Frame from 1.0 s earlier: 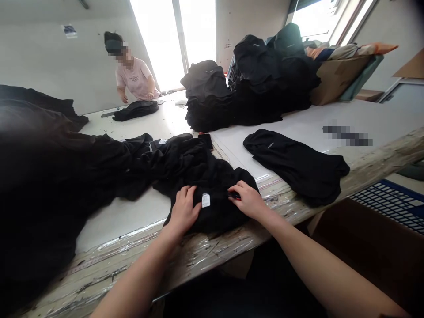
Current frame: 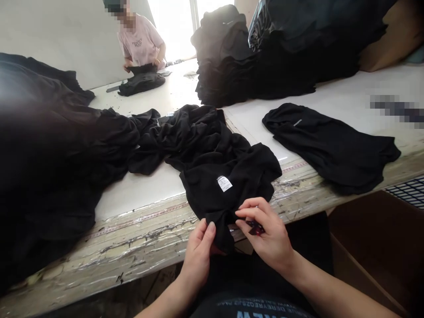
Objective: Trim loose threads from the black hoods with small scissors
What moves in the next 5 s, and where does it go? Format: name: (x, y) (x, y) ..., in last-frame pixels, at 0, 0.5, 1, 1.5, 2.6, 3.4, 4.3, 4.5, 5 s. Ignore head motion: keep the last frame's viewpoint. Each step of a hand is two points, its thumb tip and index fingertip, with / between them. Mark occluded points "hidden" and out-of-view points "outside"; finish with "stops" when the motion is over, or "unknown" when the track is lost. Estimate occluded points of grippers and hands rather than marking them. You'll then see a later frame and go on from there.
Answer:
small red and blue thread scissors: (254, 227) (326, 215) (242, 231) (251, 226) (244, 217) (237, 219) (248, 208) (250, 205) (241, 210)
left hand: (216, 223)/(222, 224) (220, 222)/(222, 235) (224, 224)/(229, 229) (227, 225)/(233, 229) (210, 208)/(213, 218) (220, 214)/(225, 228) (226, 201)/(226, 214) (227, 200)/(228, 211) (229, 204)/(230, 212)
right hand: (240, 220)/(236, 217) (292, 203)/(293, 231) (243, 234)/(235, 228) (249, 222)/(243, 221) (242, 221)/(234, 214) (227, 221)/(224, 209) (238, 216)/(231, 218) (247, 209)/(241, 198) (251, 207)/(245, 209)

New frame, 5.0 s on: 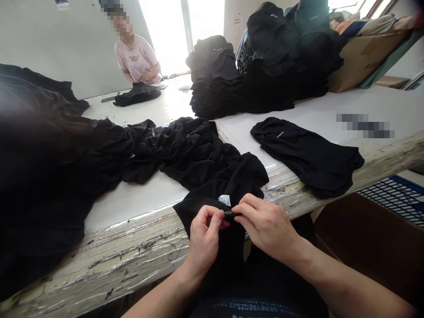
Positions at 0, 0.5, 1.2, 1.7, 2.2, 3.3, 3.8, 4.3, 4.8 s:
small red and blue thread scissors: (232, 215) (247, 207) (256, 173) (254, 150) (299, 112) (261, 270) (220, 220) (218, 234) (230, 232)
black fabric hood: (222, 196) (222, 204) (216, 212) (213, 200) (220, 139) (226, 196) (224, 192) (226, 194) (228, 199)
left hand: (221, 209)/(223, 217) (198, 207)/(202, 231) (188, 220)/(188, 230) (166, 195)/(170, 197) (176, 183)/(176, 177) (177, 188)/(182, 191) (178, 207)/(185, 205) (204, 236)/(211, 231) (208, 242)/(214, 239)
right hand: (241, 212)/(236, 214) (230, 214)/(231, 215) (242, 173)/(238, 175) (246, 155)/(247, 153) (279, 117)/(284, 107) (259, 271)/(261, 282) (217, 221)/(212, 216) (219, 235)/(213, 229) (227, 236)/(222, 235)

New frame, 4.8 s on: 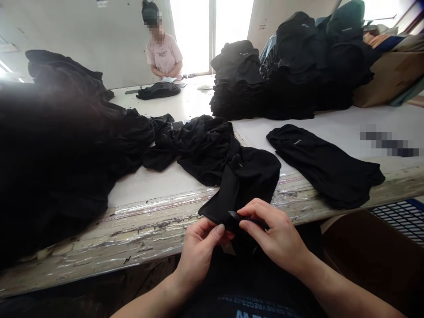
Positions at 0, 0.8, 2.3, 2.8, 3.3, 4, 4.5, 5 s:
small red and blue thread scissors: (246, 219) (237, 224) hidden (377, 198) (329, 172) (327, 175) outside (329, 164)
black fabric hood: (246, 190) (246, 188) hidden (219, 172) (237, 183) (237, 176) (232, 175) (238, 193)
left hand: (226, 224)/(230, 223) (212, 202)/(213, 202) unknown
right hand: (243, 222)/(239, 220) (236, 231)/(237, 222) unknown

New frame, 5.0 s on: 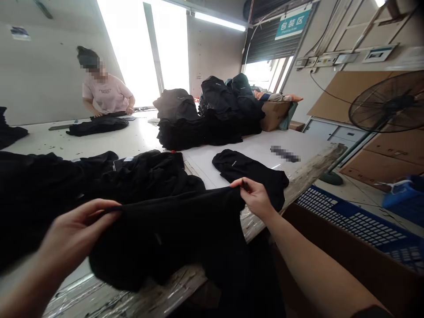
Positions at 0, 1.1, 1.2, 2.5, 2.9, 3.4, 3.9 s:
small red and blue thread scissors: (246, 186) (253, 196) (254, 196) (253, 205) (216, 208) (225, 209) (222, 210)
black fabric hood: (182, 237) (207, 240) (207, 240) (188, 230) (186, 235) (183, 241) (182, 242)
left hand: (133, 214)/(129, 208) (147, 218)/(148, 229) (147, 218)/(147, 229) unknown
right hand: (235, 190)/(228, 190) (239, 201)/(240, 197) (240, 201)/(241, 197) (244, 214)/(243, 213) (213, 211)/(211, 209) (218, 212)/(218, 214) (216, 210)/(217, 211)

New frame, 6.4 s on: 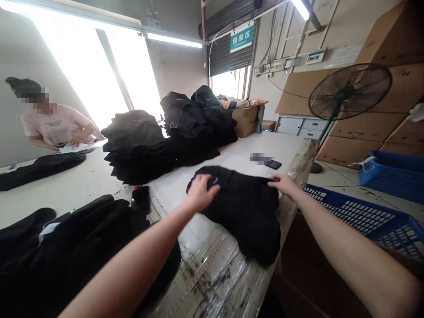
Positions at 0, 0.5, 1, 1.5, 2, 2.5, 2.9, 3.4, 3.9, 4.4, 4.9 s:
small red and blue thread scissors: (274, 179) (231, 205) (237, 204) (182, 300) (183, 296) (176, 305) outside (104, 313) outside outside outside
black fabric hood: (123, 252) (123, 252) (97, 298) outside hidden hidden hidden hidden hidden hidden hidden
left hand: (217, 186)/(213, 176) (252, 285)/(247, 262) (94, 245)/(90, 243) (46, 259)/(39, 256) unknown
right hand: (269, 179)/(271, 177) (232, 208)/(231, 203) (234, 206)/(236, 202) (183, 294)/(177, 293) (184, 297)/(181, 300) (166, 305)/(166, 305) outside outside/(99, 299) outside outside outside

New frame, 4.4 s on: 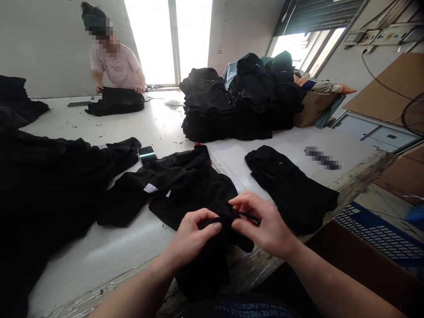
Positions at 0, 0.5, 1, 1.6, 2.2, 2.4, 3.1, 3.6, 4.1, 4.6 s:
small red and blue thread scissors: (245, 216) (243, 211) (243, 213) (250, 213) (276, 202) (279, 200) (257, 208) (272, 192) (256, 192) (238, 224)
black fabric hood: (211, 238) (213, 238) (216, 238) (217, 241) (225, 230) (229, 226) (232, 241) (242, 250) (237, 233) (225, 235)
left hand: (223, 223)/(224, 225) (223, 220)/(222, 224) (223, 223)/(225, 221) (224, 222)/(224, 223) (182, 215)/(188, 201) (184, 213)/(185, 210) (211, 209)/(219, 206) (219, 222)/(224, 220) (201, 219)/(201, 216) (205, 233)/(203, 213)
right hand: (231, 220)/(229, 211) (236, 215)/(233, 209) (236, 214)/(230, 214) (242, 206)/(244, 211) (259, 201)/(261, 214) (266, 200)/(266, 210) (249, 213)/(248, 206) (249, 199)/(250, 205) (246, 198)/(244, 197) (228, 227)/(230, 231)

